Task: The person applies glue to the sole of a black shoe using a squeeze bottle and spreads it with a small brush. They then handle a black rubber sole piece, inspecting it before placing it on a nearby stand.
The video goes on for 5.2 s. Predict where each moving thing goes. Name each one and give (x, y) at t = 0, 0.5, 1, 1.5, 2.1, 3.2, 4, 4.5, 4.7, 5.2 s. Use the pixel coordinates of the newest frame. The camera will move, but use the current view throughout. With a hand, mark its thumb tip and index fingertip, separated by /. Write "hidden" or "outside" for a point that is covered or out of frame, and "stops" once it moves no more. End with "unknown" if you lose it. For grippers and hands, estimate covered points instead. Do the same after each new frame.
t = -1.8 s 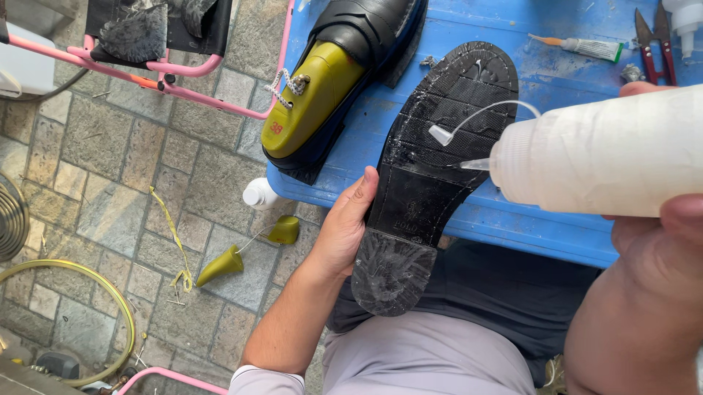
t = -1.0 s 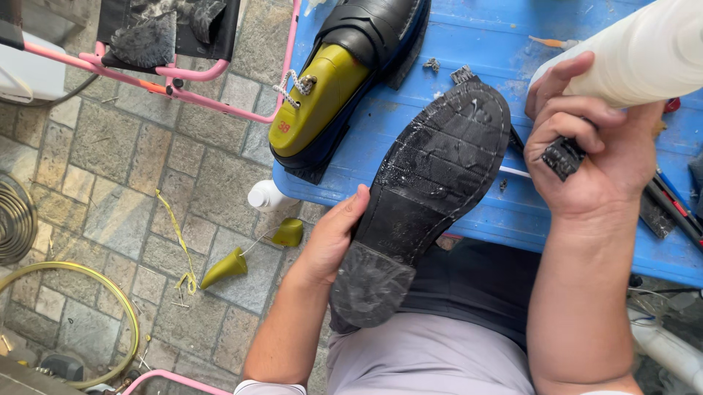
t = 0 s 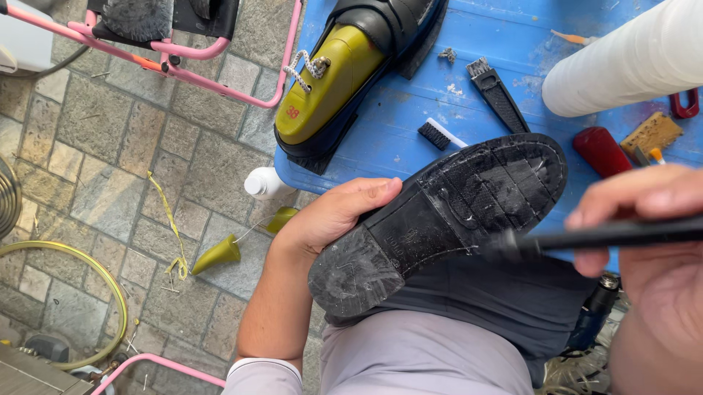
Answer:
black shoe with worn sole: (434, 217) (436, 223) (434, 226) (437, 223) (439, 224) (444, 215) (445, 217) (443, 218) (441, 222) (436, 234)
black glue brush: (604, 237) (607, 214) (558, 206) (536, 250) (555, 247) (585, 240) (587, 275) (592, 256) (577, 224) (546, 197)
left hand: (393, 181)/(421, 202) (399, 183)/(424, 204) (406, 185)/(430, 205) (408, 183)/(431, 201) (409, 184)/(432, 201) (406, 173)/(431, 197) (405, 176)/(430, 200) (406, 179)/(432, 199) (407, 183)/(432, 205) (414, 197)/(432, 219)
right hand: outside/(641, 203) (590, 213)/(603, 193) (505, 216)/(523, 181) (481, 231)/(508, 202) (499, 240)/(517, 212) (538, 238)/(573, 218) (560, 290)/(565, 254) (530, 270)/(554, 232) (519, 234)/(541, 203) (501, 214)/(514, 183)

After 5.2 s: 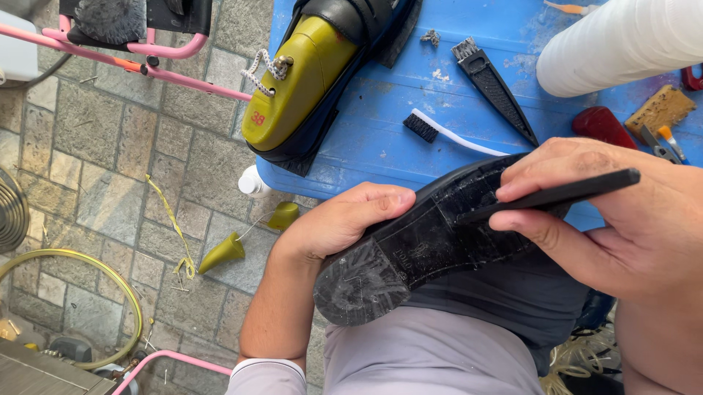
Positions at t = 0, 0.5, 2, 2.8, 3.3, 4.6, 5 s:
black shoe with worn sole: (433, 235) (438, 216) (432, 192) (428, 193) (434, 191) (424, 187) (421, 186)
large white squeeze bottle: (621, 44) (621, 44) (655, 101) (628, 125) (658, 99) (683, 1) (661, 11)
black glue brush: (549, 197) (633, 179) hidden hidden hidden (586, 148) (595, 169)
left hand: (407, 197)/(429, 218) (376, 199)/(416, 200) (362, 203)/(408, 189) (366, 198)/(412, 185) (369, 198)/(415, 185) (361, 196)/(403, 188) (358, 194)/(399, 184)
right hand: (499, 216)/(513, 183) (669, 193)/(654, 190) outside (701, 183)/(699, 50) outside outside/(597, 22) outside/(580, 74)

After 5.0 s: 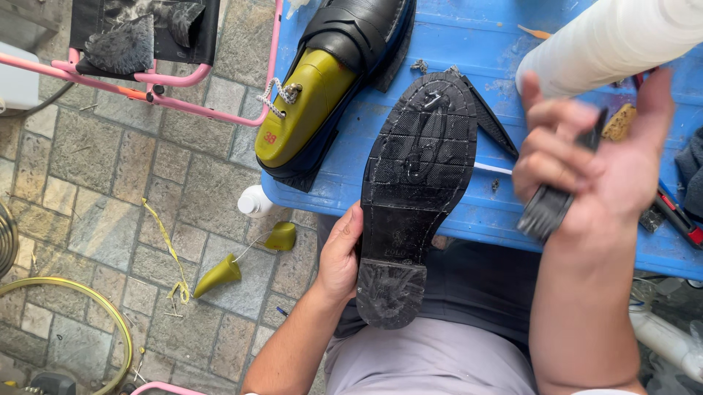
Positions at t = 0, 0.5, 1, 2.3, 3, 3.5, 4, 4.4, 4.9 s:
black shoe with worn sole: (413, 199) (418, 200) (418, 200) (423, 201) (428, 213) (426, 240) (423, 238) (437, 222) (434, 223)
black glue brush: (566, 179) (584, 124) (474, 189) (558, 215) (491, 222) (515, 240) (529, 214) (546, 200) (524, 244)
left hand: (355, 206)/(393, 197) (360, 209)/(400, 197) (364, 212)/(402, 196) (364, 208)/(402, 195) (371, 214)/(408, 202) (373, 221)/(409, 221) (381, 220)/(417, 225) (381, 220)/(419, 214) (384, 224)/(418, 218)
right hand: (661, 76)/(546, 97) (580, 136)/(595, 119) (441, 191)/(459, 160) (515, 214)/(522, 183) (476, 243)/(482, 211) (552, 258)/(505, 230) (498, 221)/(495, 190) (524, 207)/(543, 172) (495, 218)/(521, 202)

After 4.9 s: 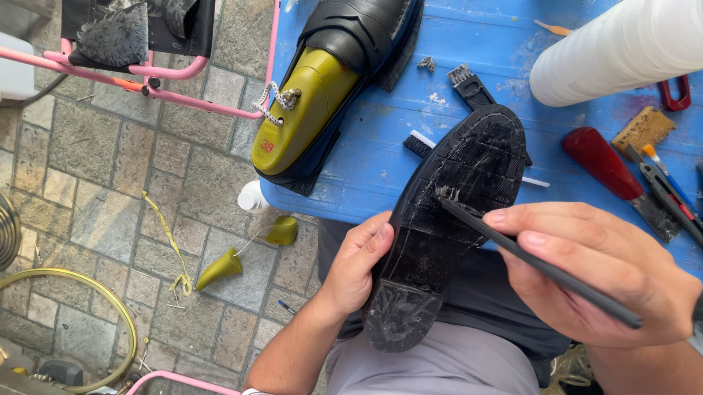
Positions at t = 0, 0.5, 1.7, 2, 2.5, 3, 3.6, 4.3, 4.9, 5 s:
black shoe with worn sole: (438, 225) (439, 227) (445, 224) (439, 223) (442, 221) (442, 219) (435, 205) (433, 201) (443, 221) (443, 228)
black glue brush: (538, 260) (508, 255) (597, 180) (615, 200) (595, 192) (600, 169) (513, 249) (506, 259) (566, 226) (557, 247)
left hand: (386, 226)/(422, 219) (386, 222)/(422, 218) (387, 227)/(424, 217) (381, 223)/(423, 211) (381, 221)/(424, 209) (378, 217)/(421, 208) (373, 213)/(413, 203) (380, 227)/(416, 203) (381, 216)/(423, 206) (384, 218)/(426, 211)
right hand: (506, 228)/(536, 216) (488, 230)/(511, 222) (561, 167)/(600, 150) (565, 173)/(606, 167) (561, 170)/(600, 168) (562, 151)/(608, 145) (500, 232)/(523, 226) (473, 243)/(518, 226) (550, 224)/(552, 212) (555, 246)/(548, 229)

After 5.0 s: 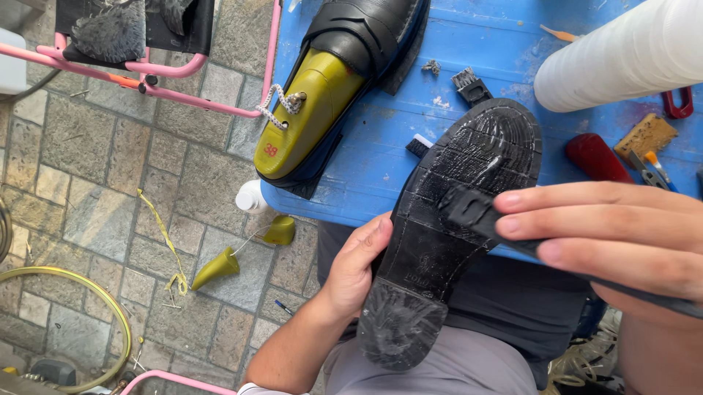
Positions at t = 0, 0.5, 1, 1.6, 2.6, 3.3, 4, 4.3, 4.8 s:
black shoe with worn sole: (445, 229) (442, 231) (441, 232) (445, 229) (452, 226) (448, 223) (435, 261) (447, 257) (452, 251)
black glue brush: (566, 252) (580, 257) (586, 254) (597, 239) (541, 270) (642, 221) (635, 268) (578, 264) (565, 255)
left hand: (385, 218)/(428, 212) (381, 217)/(424, 212) (383, 217)/(424, 211) (383, 215)/(426, 211) (396, 232)/(432, 221) (380, 229)/(423, 214) (359, 262)/(399, 244) (372, 256)/(410, 248) (377, 263)/(417, 245)
right hand: (563, 251)/(558, 234) (590, 263)/(579, 252) (595, 258)/(590, 251) (590, 238)/(596, 225) (509, 246)/(533, 241) (684, 272)/(681, 258) outside/(676, 262) (561, 282)/(553, 250) (538, 274)/(543, 240)

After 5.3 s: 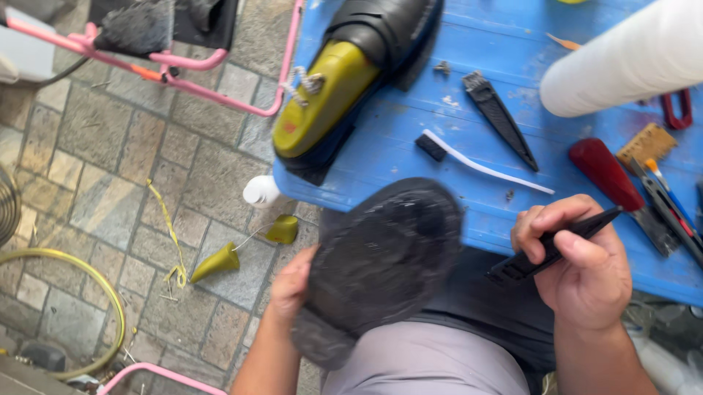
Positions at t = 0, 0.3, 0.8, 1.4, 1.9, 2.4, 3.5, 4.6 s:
black shoe with worn sole: (376, 269) (155, 210) (153, 22) (181, 24) (172, 17) outside outside outside
black glue brush: (555, 247) (499, 237) (496, 215) (505, 217) (497, 216) (519, 197) (493, 192) (484, 190)
left hand: (307, 269)/(346, 245) (130, 247)/(159, 202) (121, 40)/(157, 25) (147, 20)/(178, 24) (190, 28)/(131, 26) outside outside outside
right hand: (569, 245)/(545, 236) (521, 217)/(502, 217) (518, 204)/(497, 204) (522, 209)/(503, 203) (518, 205)/(497, 202) (513, 200)/(494, 199) (514, 189)/(496, 178) (514, 185)/(495, 176)

